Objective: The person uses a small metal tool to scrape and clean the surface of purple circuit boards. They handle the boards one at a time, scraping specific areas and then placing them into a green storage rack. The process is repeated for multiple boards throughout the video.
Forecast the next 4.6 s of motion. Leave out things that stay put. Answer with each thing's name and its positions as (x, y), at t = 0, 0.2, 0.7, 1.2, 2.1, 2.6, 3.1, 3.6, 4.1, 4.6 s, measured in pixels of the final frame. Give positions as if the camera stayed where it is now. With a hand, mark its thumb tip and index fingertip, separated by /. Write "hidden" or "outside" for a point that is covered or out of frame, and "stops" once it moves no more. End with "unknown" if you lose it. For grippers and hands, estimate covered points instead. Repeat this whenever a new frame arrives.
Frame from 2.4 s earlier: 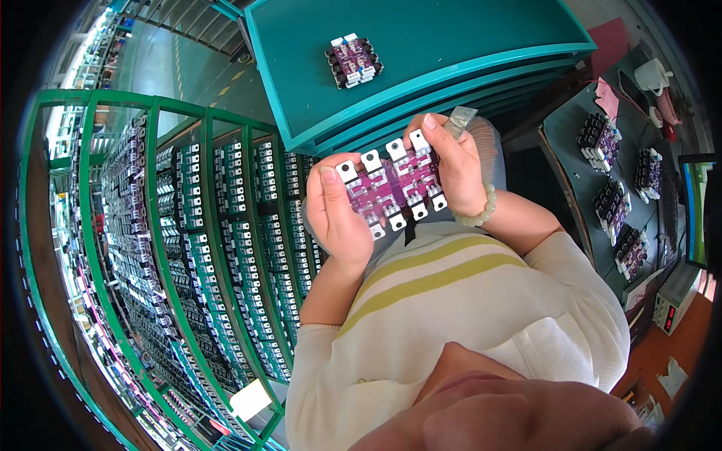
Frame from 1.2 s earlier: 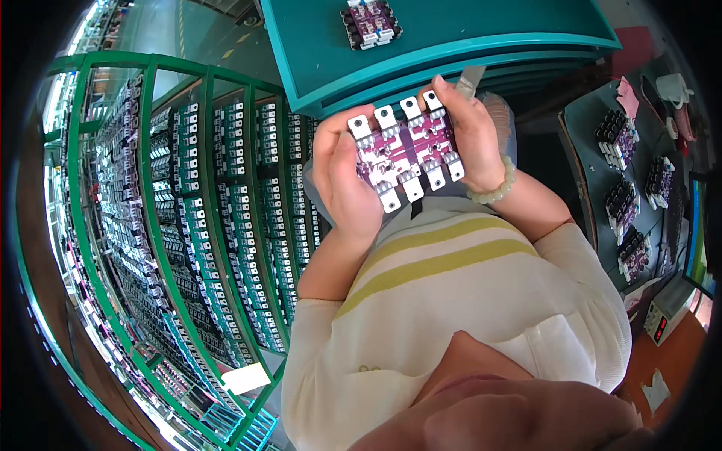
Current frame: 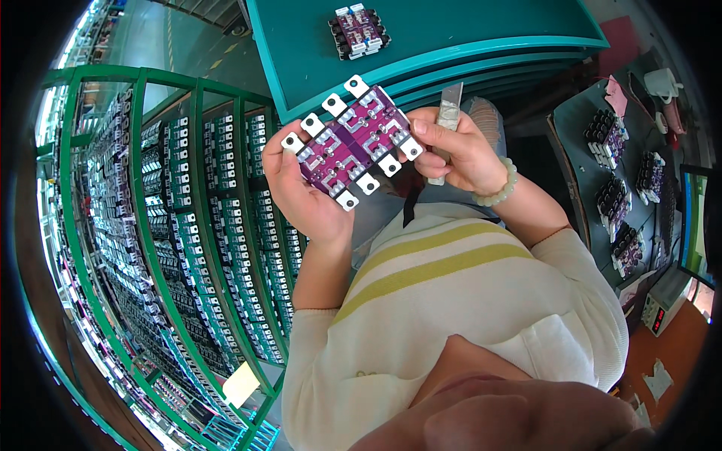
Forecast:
purple circuit board: (353, 142) (353, 140) (359, 143) (373, 138) (381, 135) (383, 133) (387, 131) (407, 135) (391, 138) (383, 140)
small metal scraper blade with taped handle: (446, 130) (444, 129) (446, 132) (458, 130) (473, 124) (468, 123) (468, 121) (472, 110) (474, 117) (476, 120)
left hand: (281, 154)/(296, 125) (282, 151)/(296, 122) (286, 154)/(298, 122) (304, 156)/(309, 123) (309, 152)/(316, 122) (313, 151)/(323, 122) (324, 157)/(330, 123) (339, 175)/(346, 138) (311, 146)/(335, 123) (302, 138)/(339, 115)
right hand: (420, 122)/(395, 129) (420, 118)/(403, 131) (424, 117)/(412, 133) (438, 112)/(424, 128) (444, 115)/(428, 120) (446, 106)/(432, 118) (449, 102)/(439, 115) (453, 93)/(442, 100) (455, 107)/(447, 122) (456, 116)/(450, 135)

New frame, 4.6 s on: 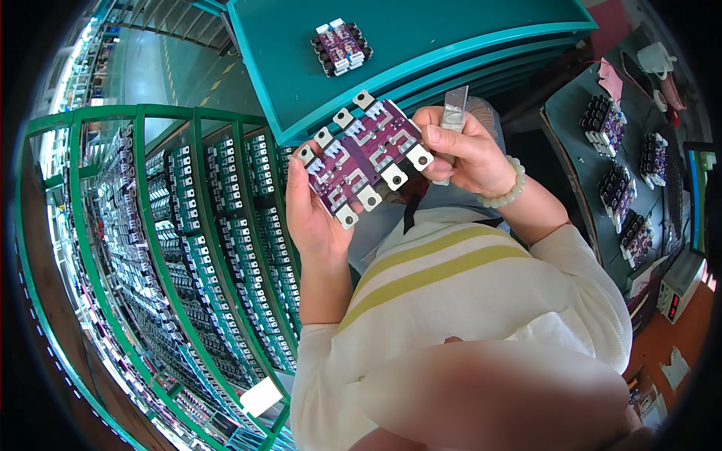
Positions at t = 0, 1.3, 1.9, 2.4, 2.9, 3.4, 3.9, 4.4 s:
small metal scraper blade with taped handle: (451, 129) (449, 165) (454, 146) (450, 138) (447, 139) (439, 144) (437, 133) (464, 157)
left hand: (289, 164)/(320, 139) (300, 152)/(323, 139) (297, 160)/(322, 144) (307, 166)/(336, 145) (298, 168)/(333, 142) (287, 178)/(324, 150) (295, 173)/(325, 152) (292, 184)/(341, 129)
right hand: (430, 127)/(427, 146) (409, 192)/(417, 186) (428, 157)/(419, 157) (433, 133)/(414, 137) (430, 133)/(409, 140) (421, 140)/(405, 147) (418, 127)/(402, 130) (422, 149)/(407, 136)

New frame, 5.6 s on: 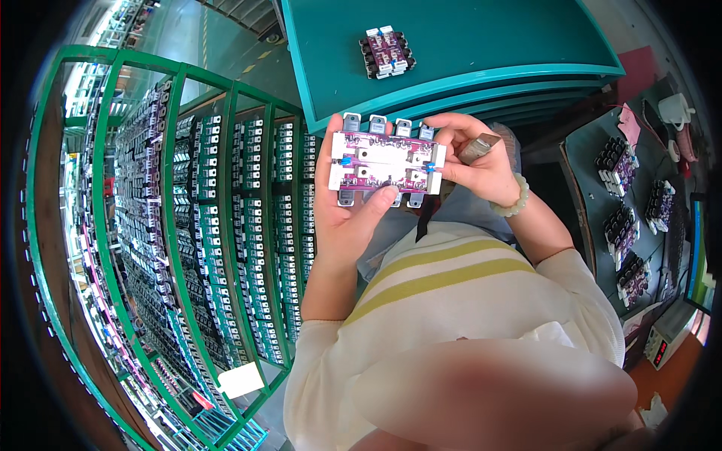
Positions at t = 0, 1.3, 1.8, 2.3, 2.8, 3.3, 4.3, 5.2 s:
purple circuit board: (387, 52) (387, 52) (387, 52) (389, 48) (372, 49) (385, 140) (391, 162) (387, 165)
small metal scraper blade with taped handle: (475, 150) (428, 135) (450, 129) (452, 127) (454, 124) (456, 121) (479, 141) (468, 146)
right hand: (435, 174)/(429, 121) (398, 160)/(395, 148) (420, 143)/(418, 137) (386, 60)/(418, 49) (379, 74)/(400, 41) (419, 146)/(409, 110) (444, 137)/(424, 143) (443, 138)/(418, 142)

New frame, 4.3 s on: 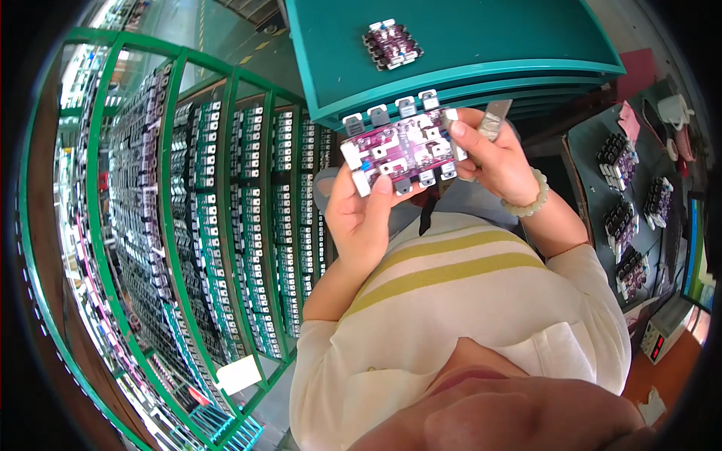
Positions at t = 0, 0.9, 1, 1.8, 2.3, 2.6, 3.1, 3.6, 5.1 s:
small metal scraper blade with taped handle: (490, 129) (479, 134) (480, 134) (487, 132) (491, 142) (481, 102) (438, 118) (436, 119) (426, 114)
left hand: (378, 178)/(374, 149) (371, 183)/(364, 149) (372, 183)/(365, 149) (360, 188)/(368, 152) (354, 186)/(363, 151) (348, 178)/(360, 148) (352, 179)/(363, 150) (352, 181)/(363, 152) (348, 175)/(360, 148)
right hand: (455, 123)/(434, 130) (455, 125)/(428, 128) (456, 127)/(425, 126) (455, 135)/(428, 132) (457, 148)/(435, 142) (462, 132)/(452, 81) (449, 128)/(453, 112) (449, 127)/(455, 114) (437, 118)/(437, 109)

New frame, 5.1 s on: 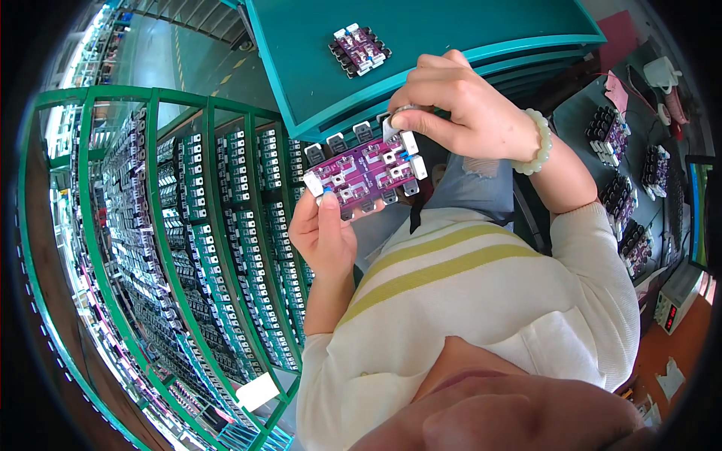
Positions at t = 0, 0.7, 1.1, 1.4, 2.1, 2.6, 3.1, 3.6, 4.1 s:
purple circuit board: (365, 171) (369, 172) (371, 175) (362, 173) (355, 165) (361, 159) (362, 157) (364, 153) (359, 157)
small metal scraper blade with taped handle: (394, 124) (413, 135) (414, 141) (466, 75) (456, 107) (448, 130) (447, 123) (460, 128) (453, 146)
left hand: (325, 196)/(334, 167) (333, 193)/(339, 165) (335, 196)/(342, 168) (323, 201)/(329, 171) (318, 193)/(324, 165) (315, 189)/(328, 159) (307, 188)/(331, 160) (366, 189)/(338, 150) (375, 183)/(335, 150)
right hand: (404, 127)/(405, 117) (409, 145)/(407, 131) (407, 142)/(409, 131) (433, 84)/(430, 92) (425, 96)/(428, 110) (424, 131)/(411, 144) (422, 130)/(412, 142) (425, 143)/(411, 147) (412, 160)/(405, 153)

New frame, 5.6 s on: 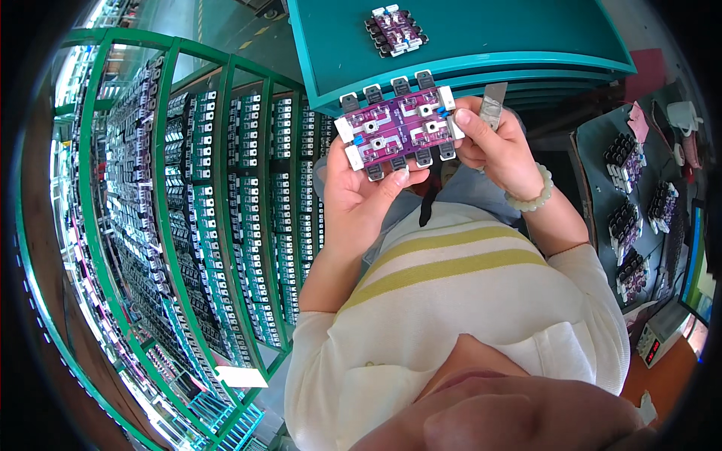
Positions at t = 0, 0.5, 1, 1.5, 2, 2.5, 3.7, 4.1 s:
purple circuit board: (399, 126) (398, 127) (401, 130) (397, 129) (396, 132) (394, 140) (406, 155) (391, 147)
small metal scraper blade with taped handle: (491, 116) (489, 123) (500, 125) (484, 115) (489, 117) (492, 123) (500, 128) (490, 134)
left hand: (405, 170)/(374, 122) (405, 174)/(373, 125) (393, 175)/(345, 109) (398, 176)/(336, 111) (356, 169)/(367, 163) (334, 162)/(350, 163) (354, 177)/(333, 150) (357, 162)/(346, 131)
right hand: (462, 114)/(446, 117) (457, 130)/(447, 123) (464, 132)/(448, 86) (451, 121)/(434, 95) (451, 127)/(435, 95) (451, 134)/(437, 97) (465, 145)/(447, 109) (452, 151)/(439, 117)

